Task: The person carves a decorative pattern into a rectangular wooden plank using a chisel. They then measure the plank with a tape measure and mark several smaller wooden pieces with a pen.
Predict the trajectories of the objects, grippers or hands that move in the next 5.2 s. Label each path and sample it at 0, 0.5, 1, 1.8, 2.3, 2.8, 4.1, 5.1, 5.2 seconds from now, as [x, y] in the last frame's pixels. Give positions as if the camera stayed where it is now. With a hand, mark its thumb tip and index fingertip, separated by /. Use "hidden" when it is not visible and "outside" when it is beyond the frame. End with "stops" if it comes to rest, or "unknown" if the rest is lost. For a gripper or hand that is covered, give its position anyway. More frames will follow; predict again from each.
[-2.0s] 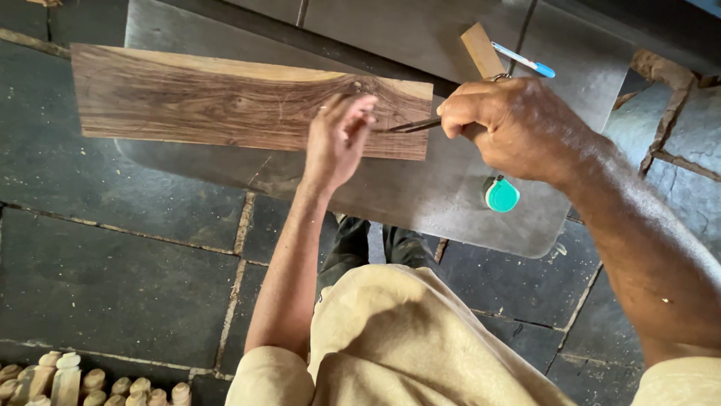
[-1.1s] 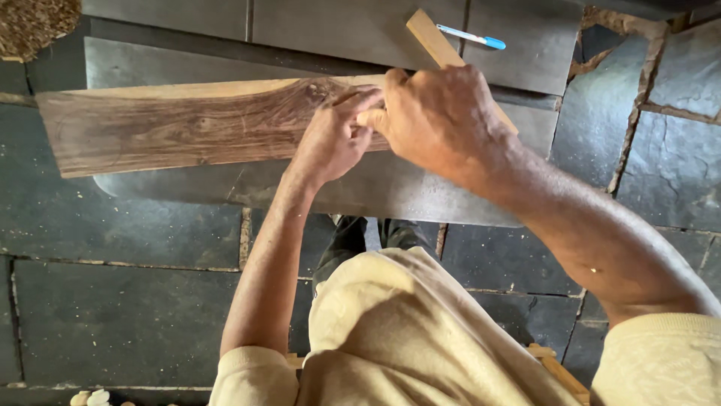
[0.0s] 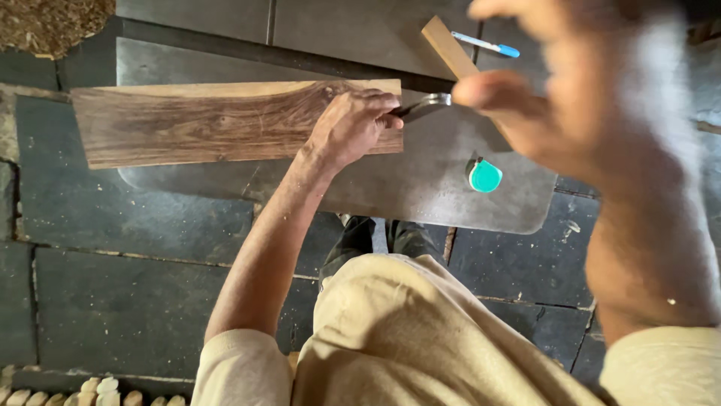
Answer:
dark-grained wooden plank: [239, 122] [239, 122] [239, 122] [239, 122] [239, 122] [220, 55] [231, 60] stops
metal dividers: [419, 106] [406, 103] [354, 129] [384, 85] [445, 100] [372, 130] [419, 165] [403, 122] [401, 120]
left hand: [403, 118]/[398, 105] [403, 113]/[405, 102] [380, 145]/[378, 136] [386, 107]/[380, 99] [447, 89]/[456, 83] [334, 100]/[312, 37] [333, 93]/[314, 46] stops
right hand: [416, 95]/[444, 20] [406, 117]/[430, 94] [391, 137]/[391, 133] [397, 67]/[398, 60] [445, 139]/[474, 99] [382, 170]/[386, 159] [440, 186]/[456, 165] [438, 113]/[433, 108] [435, 112]/[430, 105]

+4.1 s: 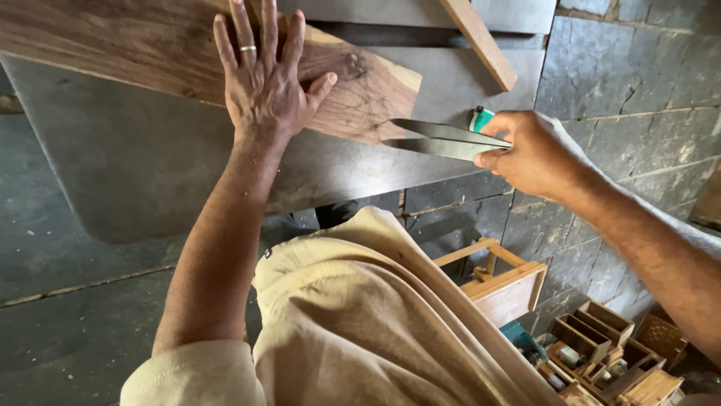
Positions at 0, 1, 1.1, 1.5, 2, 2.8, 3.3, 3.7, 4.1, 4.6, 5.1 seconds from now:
dark-grained wooden plank: [191, 51] [200, 53] [200, 54] [194, 46] [189, 41] [181, 38] [194, 41] [189, 38] [184, 38] [192, 37] [197, 39]
metal dividers: [448, 140] [443, 106] [442, 105] [422, 104] [398, 110] [429, 98] [445, 118] [437, 129] [431, 124] [428, 104] [448, 126]
right hand: [479, 160]/[486, 134] [487, 93]/[478, 86] [485, 93]/[477, 85] [446, 98]/[471, 84] [407, 148]/[441, 143] [453, 112]/[482, 98] [457, 146]/[480, 125] [463, 146]/[465, 134] [463, 125]/[472, 146] [457, 91]/[462, 101] [484, 128]/[496, 131]

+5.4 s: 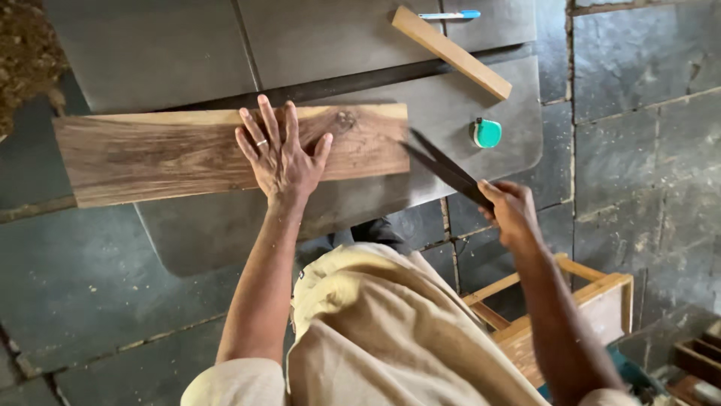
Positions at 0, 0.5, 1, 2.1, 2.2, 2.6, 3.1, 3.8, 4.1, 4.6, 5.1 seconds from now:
dark-grained wooden plank: [237, 151] [251, 150] [260, 149] stops
metal dividers: [451, 173] [432, 134] stops
green tape measure: [487, 133] [487, 133] [442, 212] [451, 155] [451, 155] [449, 155] [449, 156] [447, 159] [444, 159] [441, 162] [438, 185]
left hand: [328, 137]/[287, 103] [314, 151]/[291, 131] [434, 209]/[424, 198] [375, 163]/[373, 149] [376, 164]/[373, 150] [376, 163]/[373, 148] [370, 160]/[367, 152] [376, 160]/[371, 157] [374, 161]/[370, 158] [369, 166]/[366, 163] [420, 195]/[411, 180]
right hand: [481, 182]/[479, 189] [457, 155]/[475, 146] [437, 233]/[433, 197] [439, 158]/[440, 156] [439, 158]/[439, 156] [440, 161]/[439, 158] [439, 160]/[438, 159] [439, 162]/[436, 159] [440, 158]/[437, 160] [439, 160]/[437, 161] [432, 192]/[435, 182]

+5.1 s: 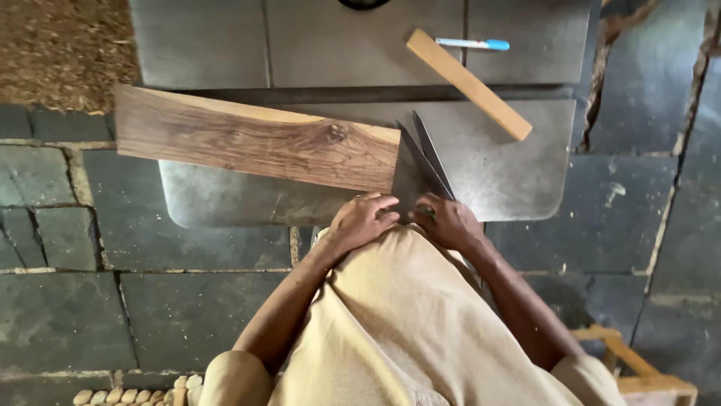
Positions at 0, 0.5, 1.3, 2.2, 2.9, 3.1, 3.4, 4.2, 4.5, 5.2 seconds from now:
green tape measure: [426, 211] [498, 175] [495, 174] [495, 174] hidden hidden hidden hidden hidden hidden
blue and white pen: [472, 44] [472, 44] [486, 28] [490, 88] [215, 203] [162, 191] outside outside outside outside
golden-brown wooden stick: [469, 85] [469, 85] [469, 85] [456, 81] [97, 312] [38, 339] outside outside outside outside
left hand: [396, 216]/[395, 199] [379, 211]/[375, 197] [310, 261]/[303, 250] [316, 253]/[309, 242] [93, 289]/[114, 274] [39, 316]/[56, 302] outside outside outside outside
right hand: [413, 216]/[423, 208] [484, 170]/[491, 164] [490, 64]/[498, 56] [488, 108]/[497, 89] [219, 213]/[217, 209] [153, 196]/[152, 185] outside outside outside outside

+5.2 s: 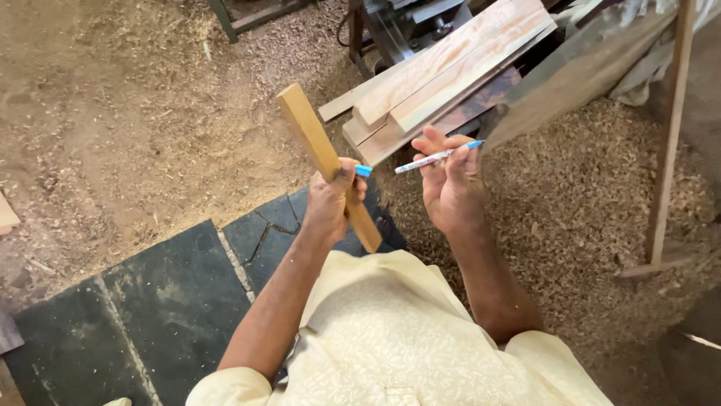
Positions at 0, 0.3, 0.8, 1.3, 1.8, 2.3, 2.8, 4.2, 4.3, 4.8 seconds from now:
blue and white pen: [439, 157] [436, 107] [404, 61] [361, 89] [321, 89] [337, 113] outside outside outside outside
golden-brown wooden stick: [330, 169] [356, 124] [352, 70] [334, 80] [263, 109] [203, 179] [245, 35] outside stops
long pale wooden batten: [366, 90] [366, 90] [366, 90] [366, 90] [392, 79] [403, 106] [419, 31] [419, 47] [419, 46] [417, 41]
left hand: [347, 162]/[355, 166] [367, 106]/[378, 117] [359, 45]/[366, 59] [346, 66]/[350, 81] [276, 98]/[277, 107] [193, 144]/[221, 160] [238, 17]/[246, 26] outside outside outside
right hand: [460, 152]/[447, 143] [460, 100]/[454, 90] [418, 52]/[412, 51] [366, 96]/[369, 95] [339, 101]/[335, 93] [349, 113]/[351, 109] outside [405, 6]/outside [404, 3]/outside outside

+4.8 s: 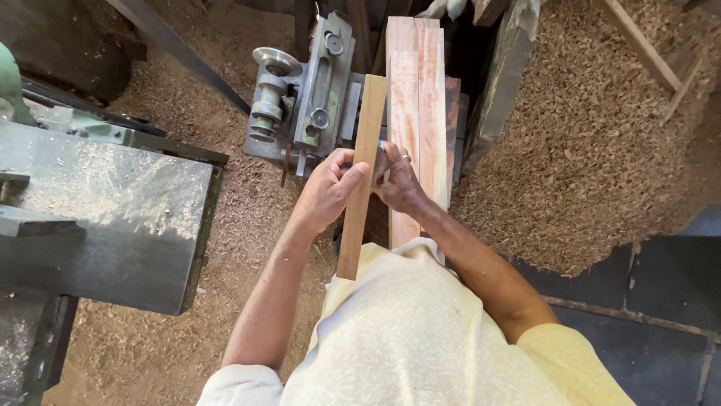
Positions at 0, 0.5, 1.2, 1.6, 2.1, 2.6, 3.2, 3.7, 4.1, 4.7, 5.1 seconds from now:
golden-brown wooden stick: [362, 177] [363, 177] [366, 176] [366, 176] [343, 164] [327, 181] [360, 155] [369, 159] [368, 158] [371, 157] [370, 152]
left hand: [364, 166]/[368, 161] [366, 165]/[368, 161] [369, 167]/[370, 164] [369, 168]/[370, 162] [338, 159]/[347, 151] [309, 174]/[329, 164] [360, 186]/[350, 130] [370, 170]/[368, 157] [369, 167]/[366, 159] stops

